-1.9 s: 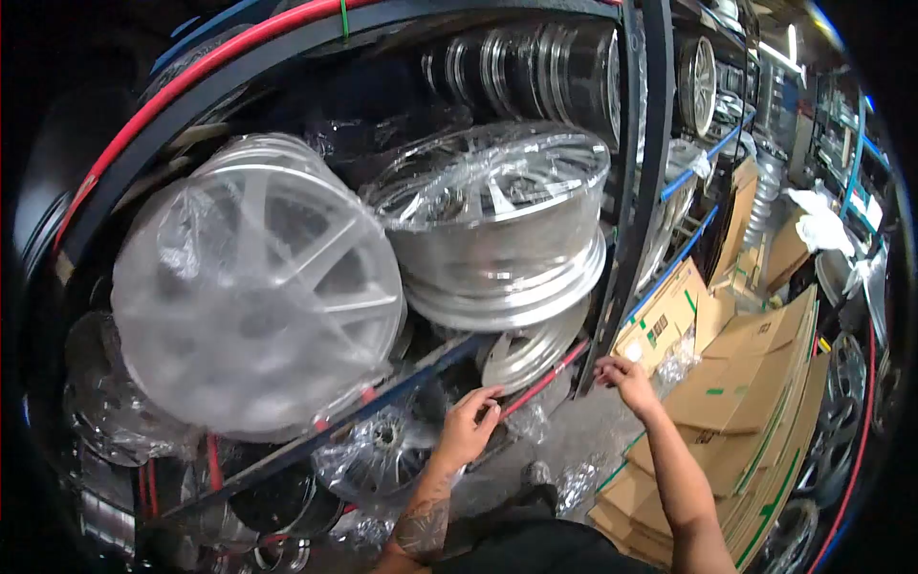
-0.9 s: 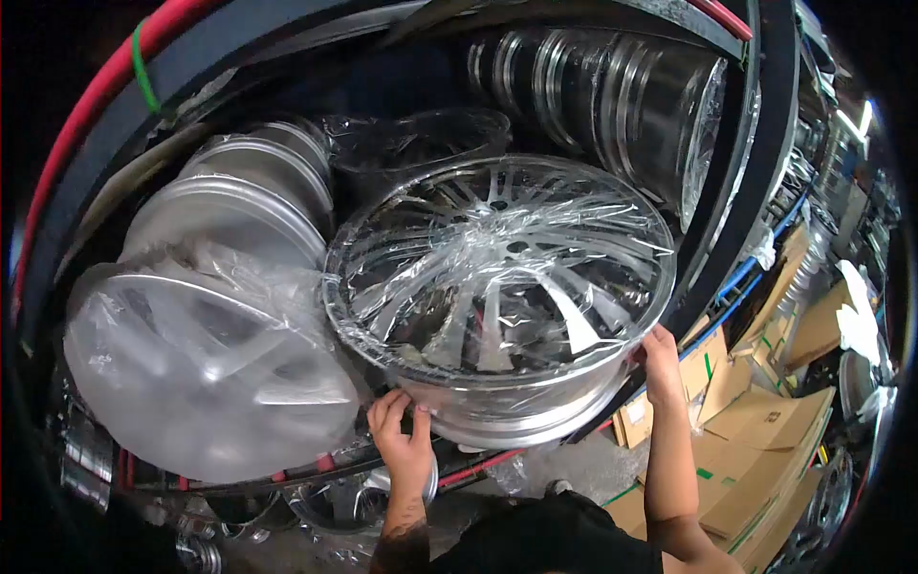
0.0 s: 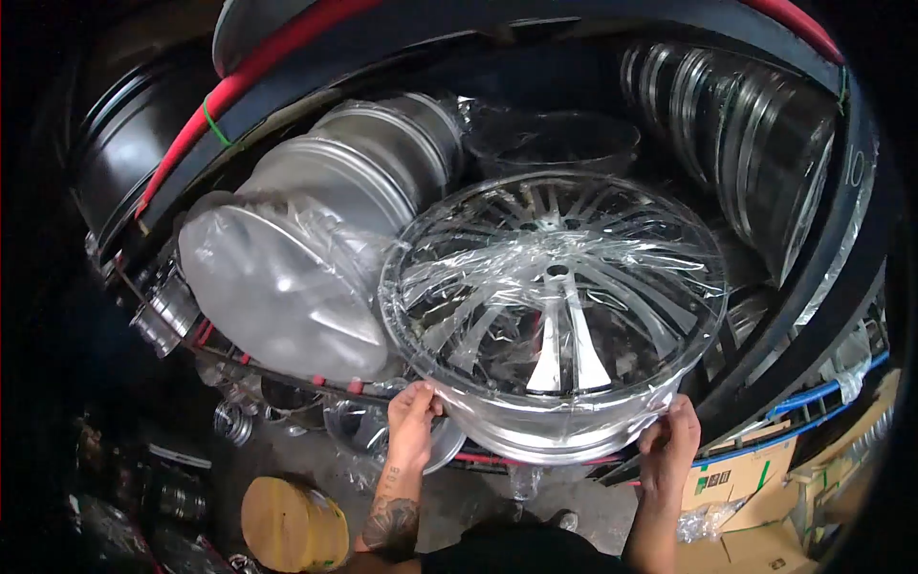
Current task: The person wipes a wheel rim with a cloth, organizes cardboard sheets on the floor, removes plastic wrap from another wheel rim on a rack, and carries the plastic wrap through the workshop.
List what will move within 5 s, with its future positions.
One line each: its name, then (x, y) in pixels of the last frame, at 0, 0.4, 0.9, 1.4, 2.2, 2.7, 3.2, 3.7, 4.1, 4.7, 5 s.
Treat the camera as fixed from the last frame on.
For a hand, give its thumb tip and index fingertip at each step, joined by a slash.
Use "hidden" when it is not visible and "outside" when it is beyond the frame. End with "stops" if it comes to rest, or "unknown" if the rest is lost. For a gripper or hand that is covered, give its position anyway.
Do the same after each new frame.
clear plastic wrap: (552, 284) (557, 302) (544, 303) (546, 304) (538, 292) (530, 290) (538, 287) (536, 286) (537, 283) (542, 276) (541, 274)
left hand: (428, 388)/(433, 390) (398, 378)/(401, 388) (386, 375)/(394, 368) (373, 362)/(389, 351) (381, 299)/(376, 301) (363, 291)/(362, 295) (367, 317)/(361, 319) (374, 312)/(369, 316) (370, 306)/(363, 307) (368, 284)/(367, 286) (368, 305)/(367, 302)
right hand: (678, 401)/(669, 408) (682, 404)/(674, 395) (678, 410)/(689, 380) (724, 366)/(720, 328) (685, 290)/(683, 275) (671, 153)/(679, 151) (691, 211)/(693, 222) (700, 215)/(704, 216) (656, 161)/(661, 175) (635, 161)/(642, 167) (624, 167)/(632, 175)

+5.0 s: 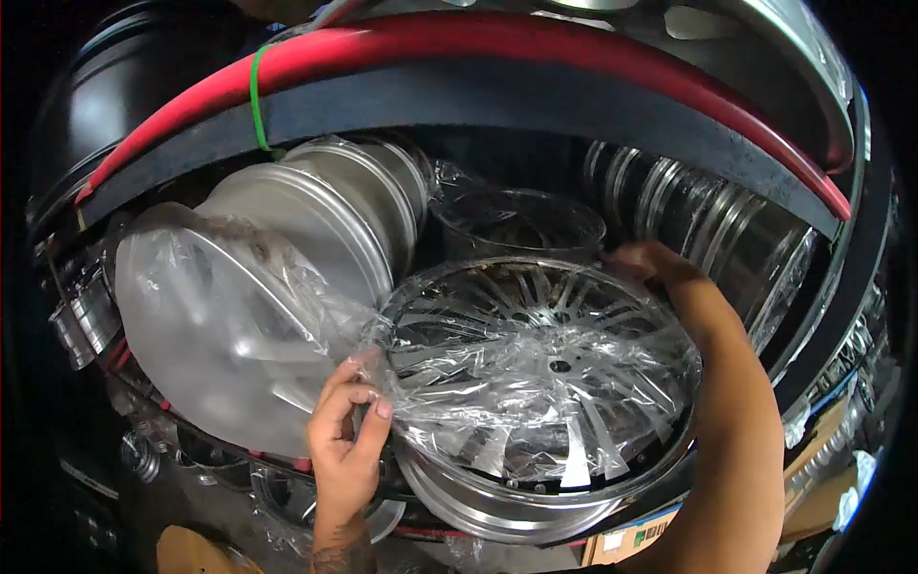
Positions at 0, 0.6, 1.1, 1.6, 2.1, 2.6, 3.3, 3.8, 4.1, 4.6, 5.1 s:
clear plastic wrap: (534, 366) (535, 359) (531, 344) (522, 362) (524, 351) (552, 348) (566, 337) (557, 350) (550, 335) (555, 328) (581, 339)
left hand: (385, 405)/(380, 400) (409, 348)/(412, 347) (387, 322)/(397, 325) (386, 387)/(388, 387) (376, 373)/(381, 379) (426, 254)/(429, 263) (534, 285)/(531, 216) (578, 231)/(570, 234) (452, 269)/(456, 230) (460, 252)/(455, 229) (555, 277)/(544, 239)
right hand: (602, 260)/(604, 267) (592, 246)/(591, 248) (577, 234)/(580, 243) (542, 252)/(541, 241) (548, 236)/(538, 230) (576, 233)/(555, 222) (576, 243)/(551, 221) (538, 288)/(531, 234) (566, 284)/(566, 264) (564, 277)/(567, 256) (564, 269)/(555, 233)

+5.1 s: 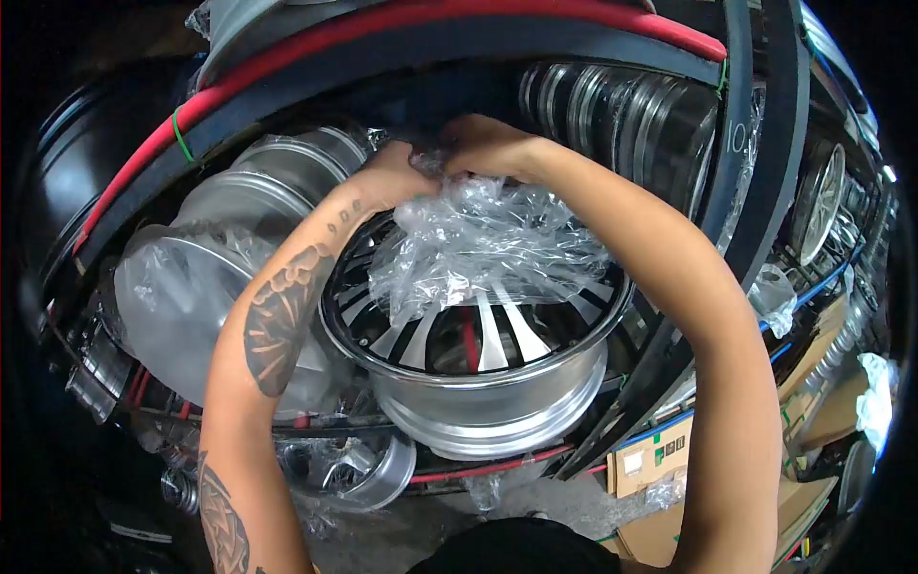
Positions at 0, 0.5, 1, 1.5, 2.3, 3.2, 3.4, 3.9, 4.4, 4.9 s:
clear plastic wrap: (485, 241) (469, 225) (437, 217) (441, 173) (467, 150) (215, 293) (96, 461) outside outside outside
left hand: (443, 192)/(435, 166) (421, 168)/(419, 156) (429, 140)/(425, 117) (418, 195)/(405, 131) (442, 122)/(430, 122) (168, 375)/(155, 307) (177, 526)/(165, 493) (222, 567)/(216, 554) outside unknown
right hand: (441, 182)/(440, 158) (562, 231)/(536, 200) (415, 159)/(422, 149) (452, 84)/(452, 76) (477, 97)/(475, 85) (295, 360)/(259, 241) outside/(183, 541) outside (480, 541)/(481, 543) (364, 542)/(365, 541)

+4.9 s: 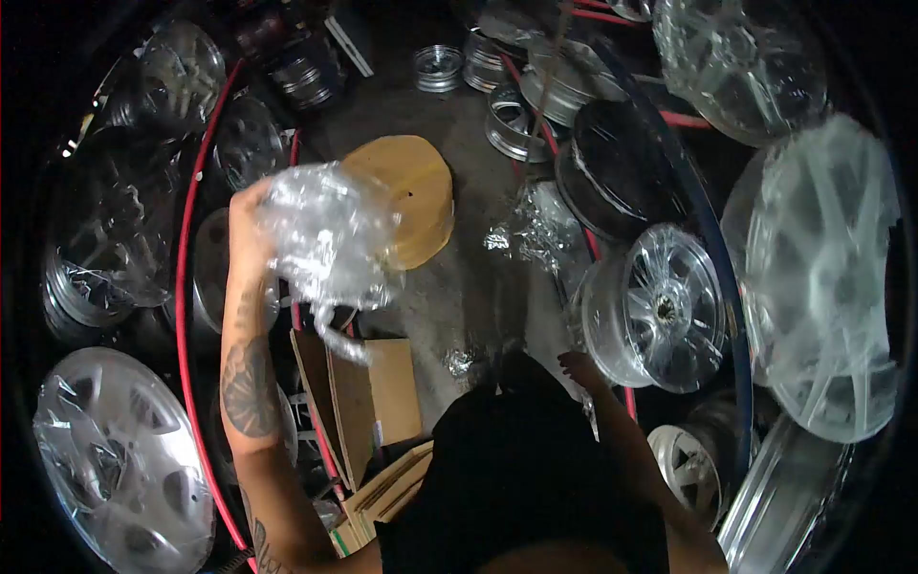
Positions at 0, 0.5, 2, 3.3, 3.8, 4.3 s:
clear plastic wrap: (327, 237) (361, 72) (304, 39) (216, 127) (168, 161) (133, 191)
left hand: (298, 208)/(303, 185) (339, 54)/(343, 45) (289, 46)/(284, 45) (201, 137)/(205, 141) (160, 168)/(162, 171) (128, 200)/(127, 203)
right hand: (559, 366)/(556, 362) (537, 290)/(536, 287) (441, 51)/(444, 56) (280, 86)/(282, 86) (164, 136)/(165, 140) (192, 132)/(194, 133)

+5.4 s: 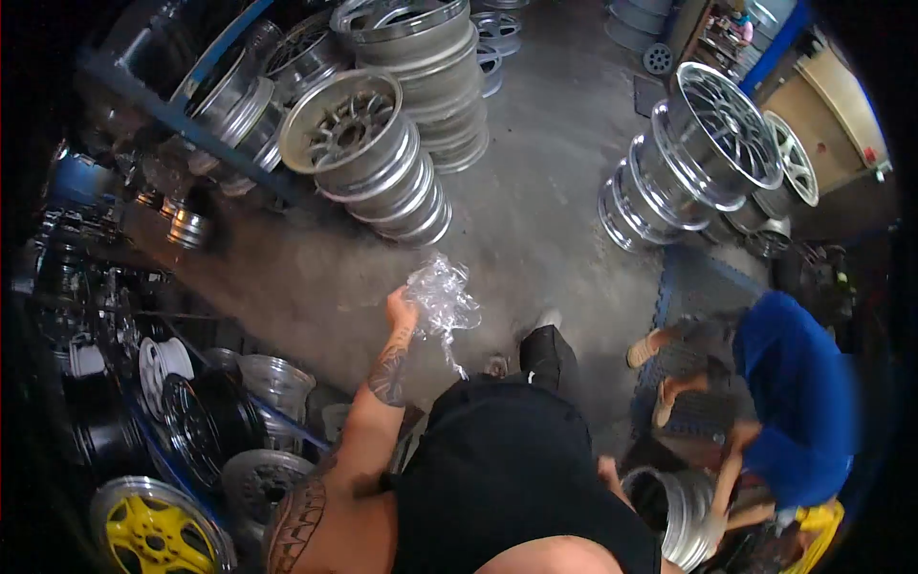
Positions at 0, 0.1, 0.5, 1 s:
clear plastic wrap: (442, 297) (447, 273) (477, 124) (525, 30)
left hand: (410, 298)/(407, 285) (417, 272)/(414, 261) (459, 125)/(456, 130) (508, 26)/(506, 28)
right hand: (584, 467)/(587, 468) (593, 446)/(595, 450) (617, 152)/(620, 159) (616, 119)/(616, 121)

